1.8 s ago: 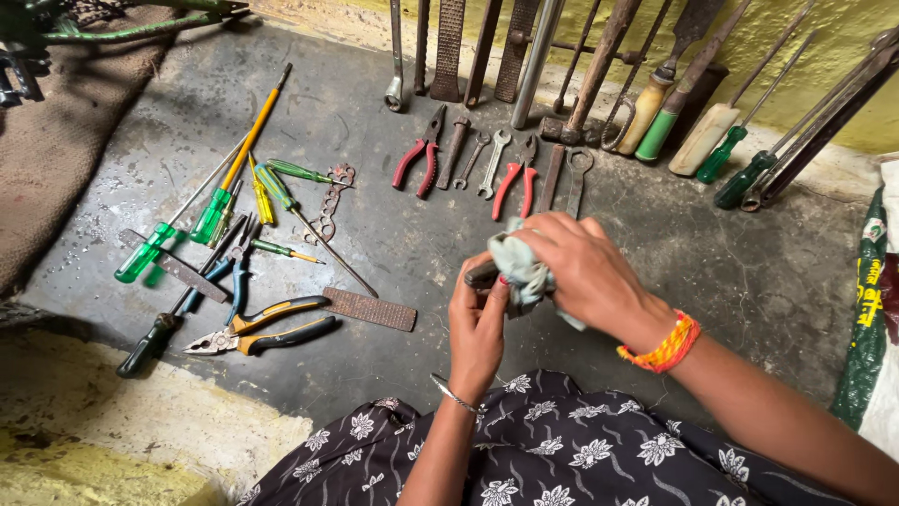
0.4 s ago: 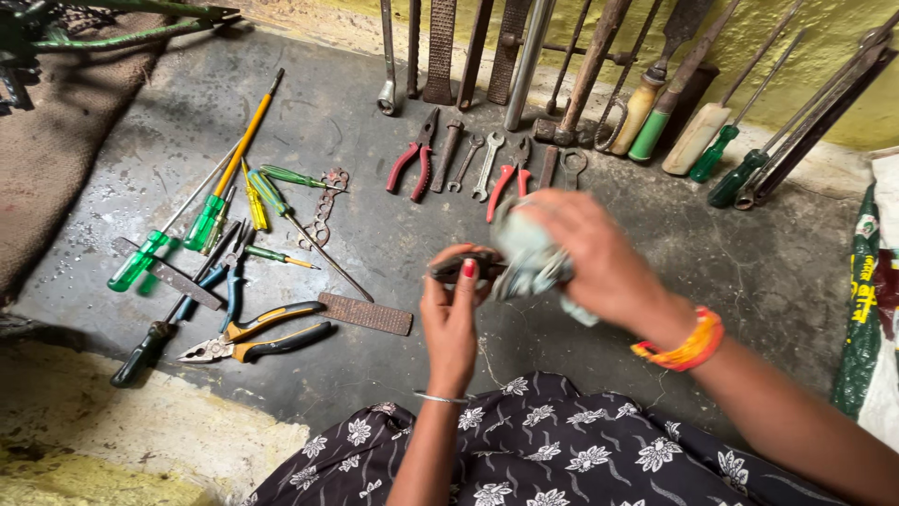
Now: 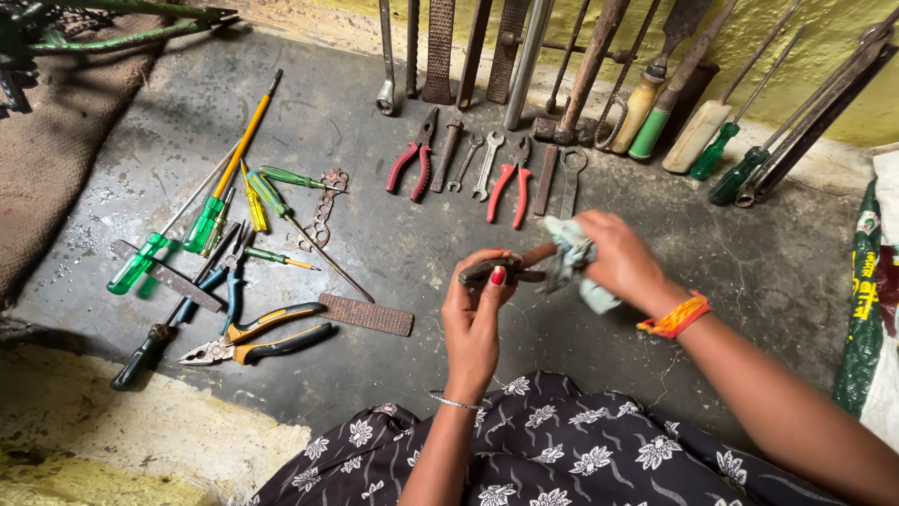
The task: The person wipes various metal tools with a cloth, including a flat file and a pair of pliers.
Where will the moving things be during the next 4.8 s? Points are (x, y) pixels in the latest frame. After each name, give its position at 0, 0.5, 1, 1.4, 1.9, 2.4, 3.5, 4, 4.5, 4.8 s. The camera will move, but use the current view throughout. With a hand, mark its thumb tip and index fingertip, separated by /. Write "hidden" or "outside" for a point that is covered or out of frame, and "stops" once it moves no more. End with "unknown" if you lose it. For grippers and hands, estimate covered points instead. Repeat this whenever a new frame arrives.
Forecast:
rusty brown-handled pliers: (511, 268) (502, 270) (504, 264) (498, 261) (512, 268) (501, 264) (512, 291) (509, 257) (529, 270) (515, 266)
pale blue-green cloth: (575, 259) (529, 261) (546, 256) (595, 247) (555, 268) (583, 272) (512, 243) (575, 208) (580, 214) (551, 230)
left hand: (498, 271)/(502, 255) (496, 274)/(498, 256) (484, 269)/(488, 250) (469, 267)/(472, 247) (485, 272)/(488, 253) (485, 265)/(469, 236) (518, 289)/(515, 261) (512, 276)/(500, 228) (537, 302)/(532, 241) (524, 297)/(510, 231)
right hand: (590, 256)/(569, 224) (553, 264)/(525, 236) (584, 265)/(544, 224) (609, 251)/(590, 212) (575, 269)/(555, 232) (598, 270)/(586, 229) (497, 277)/(485, 236) (584, 166)/(588, 161) (568, 157)/(565, 157) (541, 244)/(556, 202)

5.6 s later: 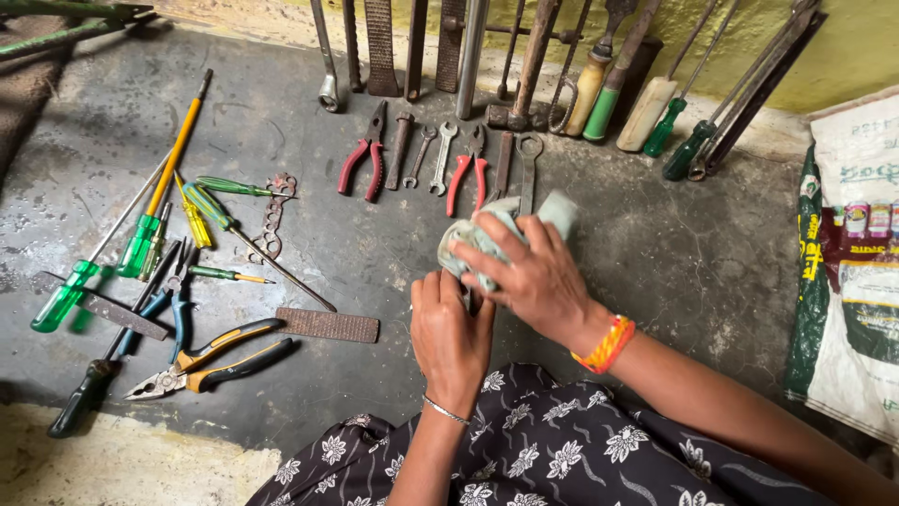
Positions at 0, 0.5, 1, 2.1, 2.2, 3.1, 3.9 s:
rusty brown-handled pliers: (472, 295) (462, 275) (459, 273) (485, 263) (480, 270) (444, 273) (461, 302)
pale blue-green cloth: (485, 242) (538, 211) (486, 220) (527, 233) (503, 257) (476, 263) (465, 233)
left hand: (488, 300)/(459, 276) (471, 280)/(448, 259) (460, 285)/(449, 254) (492, 292)/(481, 260) (485, 282)/(480, 252) (431, 273)/(451, 252) (442, 274)/(451, 243)
right hand: (467, 280)/(453, 244) (524, 161)/(527, 158) (463, 248)/(467, 224) (555, 169)/(516, 171) (498, 232)/(495, 183) (474, 294)/(437, 241) (471, 302)/(449, 223)

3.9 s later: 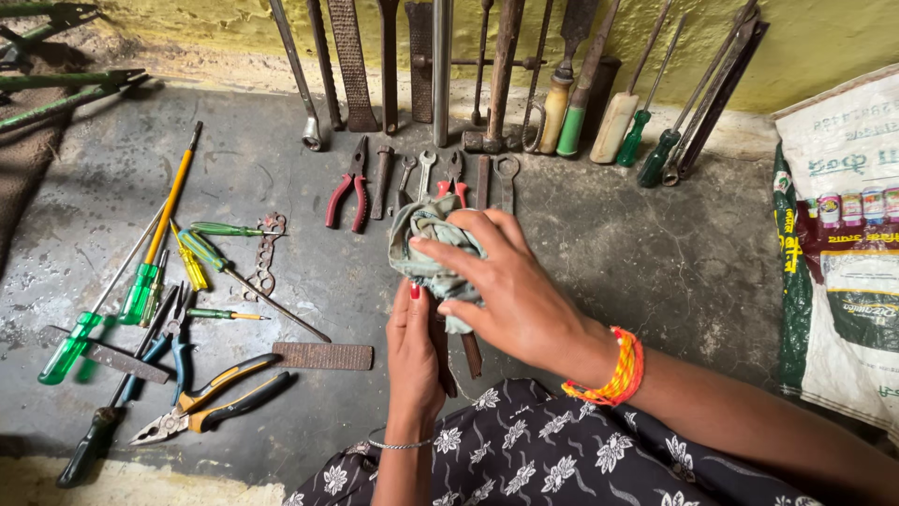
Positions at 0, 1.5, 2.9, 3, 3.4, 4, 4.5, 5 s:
rusty brown-handled pliers: (440, 316) (383, 280) (375, 301) (376, 298) (414, 326) (285, 305) (319, 310) (353, 309)
pale blue-green cloth: (434, 250) (438, 338) (436, 346) (435, 328) (395, 264) (428, 345) (414, 343) (435, 343)
left hand: (419, 290)/(428, 261) (370, 289)/(389, 274) (327, 298)/(376, 257) (346, 295)/(382, 258) (377, 295)/(405, 265) (246, 312)/(262, 265) (278, 308)/(308, 271) (312, 301)/(345, 272)
right hand: (445, 315)/(417, 242) (477, 353)/(407, 354) (483, 370)/(412, 354) (485, 330)/(411, 337) (440, 289)/(372, 274) (475, 361)/(418, 353) (435, 375)/(398, 324) (431, 344)/(400, 298)

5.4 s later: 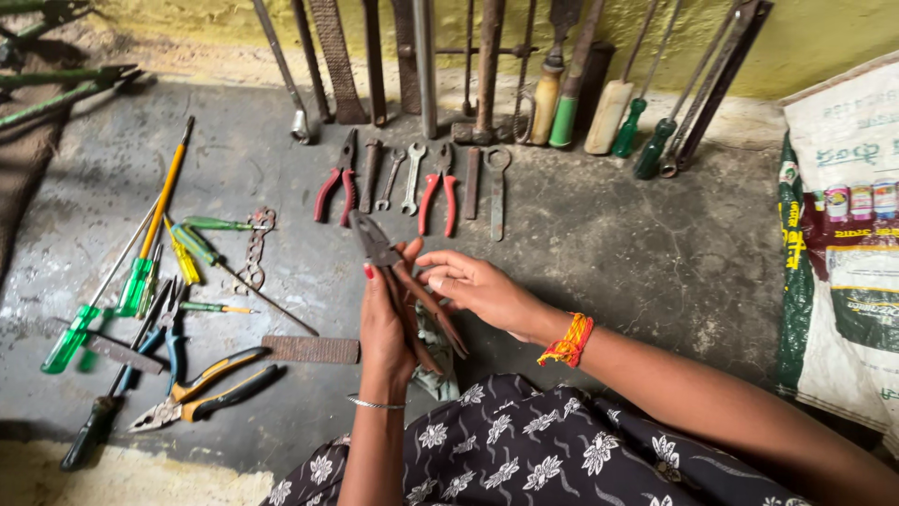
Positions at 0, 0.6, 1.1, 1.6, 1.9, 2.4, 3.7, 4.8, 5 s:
rusty brown-handled pliers: (402, 281) (517, 225) (562, 217) (562, 222) (560, 217) (556, 208) (543, 202) stops
left hand: (368, 269)/(403, 247) (502, 205)/(530, 198) (561, 232)/(560, 208) (551, 255)/(548, 233) (554, 249)/(541, 222) (547, 267)/(538, 236) (535, 255)/(522, 233) (534, 270)/(523, 230) (534, 271)/(522, 231)
right hand: (435, 281)/(418, 267) (528, 228)/(524, 213) (574, 214)/(570, 202) (562, 233)/(565, 212) (564, 229)/(566, 208) (558, 218)/(563, 199) (550, 217)/(554, 192) (549, 237)/(554, 210) (550, 237)/(556, 210)

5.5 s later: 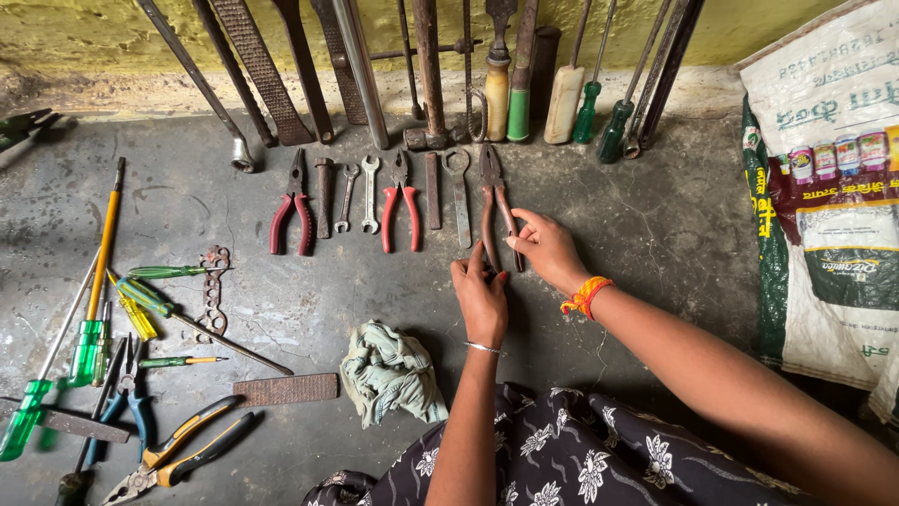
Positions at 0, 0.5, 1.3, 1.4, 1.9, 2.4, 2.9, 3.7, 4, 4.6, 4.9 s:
left hand: (497, 280)/(478, 243) (512, 279)/(470, 245) (496, 281)/(476, 238) (496, 281)/(475, 240) (494, 281)/(475, 241) (460, 273)/(431, 242) (362, 302)/(319, 276) (215, 391)/(161, 388) (182, 390)/(133, 388) (78, 394)/(32, 390) (70, 442)/(25, 445)
right hand: (509, 241)/(513, 212) (506, 247)/(516, 211) (510, 260)/(510, 213) (510, 260)/(509, 213) (509, 260)/(508, 213) (475, 258)/(469, 207) (401, 287)/(384, 238) (285, 371)/(238, 332) (263, 357)/(202, 323) (229, 358)/(189, 330) (198, 372)/(157, 353)

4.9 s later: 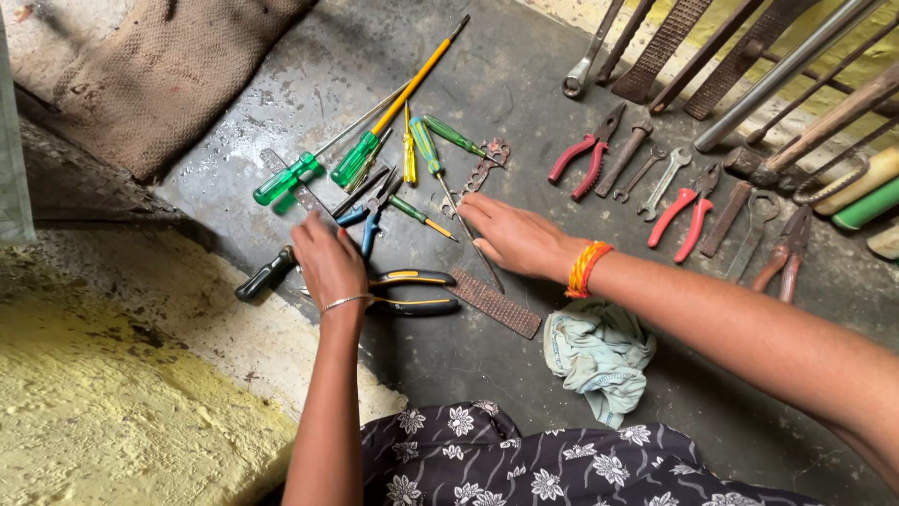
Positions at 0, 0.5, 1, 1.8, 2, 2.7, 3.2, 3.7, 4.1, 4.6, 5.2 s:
pale blue-green cloth: (598, 356) (598, 356) (598, 356) (598, 356) (598, 356) (598, 356) (598, 356) (594, 339) (628, 313) (700, 291) (723, 319)
narrow flat metal file: (301, 191) (300, 201) (337, 216) (365, 189) (415, 194) (528, 244) (536, 261) (545, 250) (577, 244) (690, 264) (684, 241)
left hand: (341, 231)/(315, 212) (340, 226)/(332, 231) (362, 221)/(362, 220) (405, 241)/(403, 228) (443, 262)/(440, 235) (538, 313)/(535, 285) (545, 320)/(545, 293) (557, 320)/(557, 289) (588, 319)/(591, 289) (672, 337)/(673, 315) (677, 325)/(688, 308)
right hand: (479, 245)/(460, 209) (470, 276)/(452, 243) (481, 280)/(460, 247) (522, 285)/(503, 250) (543, 284)/(525, 247) (632, 303)/(617, 268) (595, 419)/(576, 343) (633, 379)/(602, 323) (670, 346)/(667, 295) (781, 344)/(745, 298) (763, 375)/(774, 348)

